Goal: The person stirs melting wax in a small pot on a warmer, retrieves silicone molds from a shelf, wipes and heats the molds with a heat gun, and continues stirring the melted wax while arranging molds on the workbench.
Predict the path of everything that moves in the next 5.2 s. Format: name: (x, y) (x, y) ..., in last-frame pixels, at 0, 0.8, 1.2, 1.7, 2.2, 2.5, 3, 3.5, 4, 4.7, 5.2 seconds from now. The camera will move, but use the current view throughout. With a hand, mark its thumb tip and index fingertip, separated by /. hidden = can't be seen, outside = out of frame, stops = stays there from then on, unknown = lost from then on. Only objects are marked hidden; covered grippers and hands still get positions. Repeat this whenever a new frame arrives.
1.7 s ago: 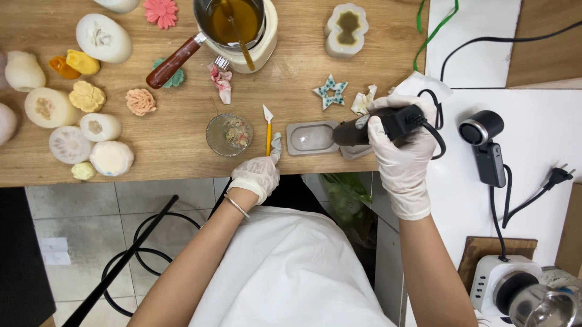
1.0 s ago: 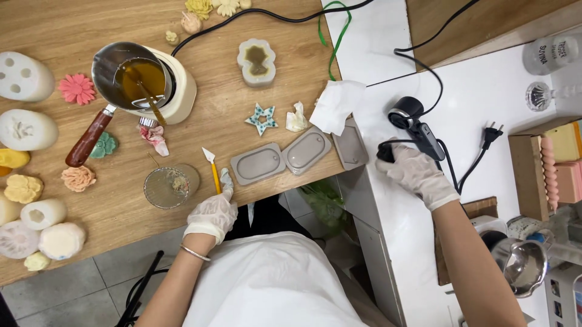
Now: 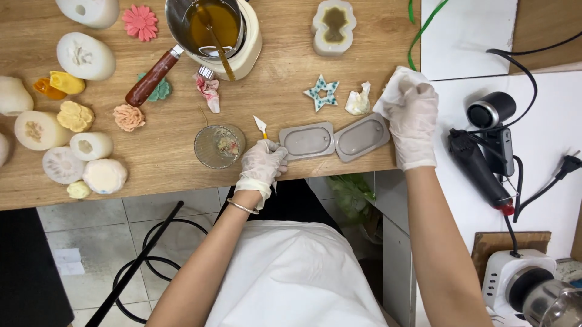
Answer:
white paper tissue: (398, 89) (323, 120) (299, 123) (294, 136) (312, 129) (358, 87) (327, 123) (331, 136) (362, 138) (329, 120) (303, 139)
left hand: (285, 148)/(281, 150) (290, 147)/(288, 150) (285, 146)/(284, 144) (286, 153)/(277, 147) (288, 148)/(276, 145) (293, 142)/(277, 128) (302, 141)/(291, 126) (304, 139)/(289, 133) (304, 144)/(288, 129) (292, 147)/(283, 140) (285, 143)/(284, 142)
right hand: (387, 109)/(405, 79) (316, 135)/(319, 120) (291, 149)/(286, 135) (306, 151)/(295, 153) (323, 139)/(315, 132) (366, 105)/(355, 98) (320, 141)/(320, 125) (329, 143)/(334, 139) (352, 146)/(354, 144) (330, 143)/(320, 129) (311, 159)/(306, 145)

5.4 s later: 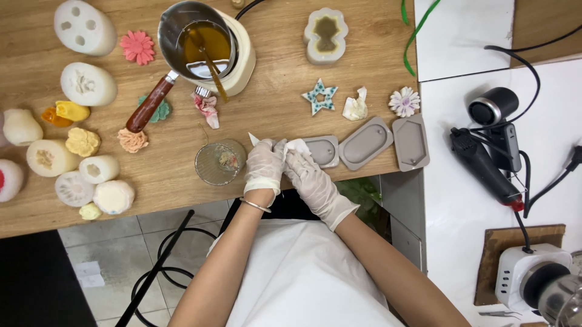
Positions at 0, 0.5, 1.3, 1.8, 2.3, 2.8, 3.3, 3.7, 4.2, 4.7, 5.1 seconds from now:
white paper tissue: (296, 150) (301, 156) (405, 128) (335, 113) (337, 122) (332, 137) (337, 177) (406, 209) (313, 175) (200, 168) (183, 181)
gray oval-cavity silicone mold: (313, 153) (315, 145) (310, 146) (313, 139) (311, 142) (309, 141) (308, 168) (203, 324) outside outside outside
left hand: (285, 140)/(278, 146) (295, 148)/(281, 144) (294, 154)/(280, 153) (302, 152)/(282, 149) (305, 152)/(283, 147) (309, 149)/(289, 145) (312, 159)/(296, 150) (274, 194)/(275, 191) (97, 206)/(142, 212) (85, 224)/(120, 219) (109, 236)/(146, 229)
right hand: (294, 175)/(286, 160) (314, 175)/(309, 161) (395, 144)/(398, 134) (331, 131)/(331, 123) (328, 138)/(332, 132) (326, 138)/(336, 144) (346, 174)/(339, 166) (432, 214)/(424, 182) (348, 188)/(352, 148) (226, 191)/(250, 164) (257, 197)/(255, 192)

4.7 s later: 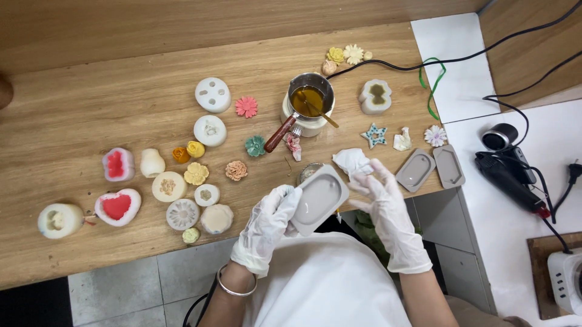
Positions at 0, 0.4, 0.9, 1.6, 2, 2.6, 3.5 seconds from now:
white paper tissue: (352, 163) (367, 160) stops
gray oval-cavity silicone mold: (317, 199) (417, 187) (385, 128) (379, 113) (375, 116) stops
gold stirring spoon: (321, 113) (321, 113) (321, 113) (321, 113) (321, 113) (322, 128) (341, 111)
left hand: (297, 193)/(303, 197) (313, 202)/(318, 206) (296, 202)/(292, 201) (301, 134)/(297, 137) (293, 135)/(295, 144) (238, 155)/(261, 157) (304, 135)/(307, 158)
right hand: (367, 181)/(370, 167) (400, 179)/(392, 178) (387, 138)/(385, 135) (371, 156)/(365, 147) (368, 157)/(363, 146) (327, 141)/(331, 113) (376, 115)/(366, 106)

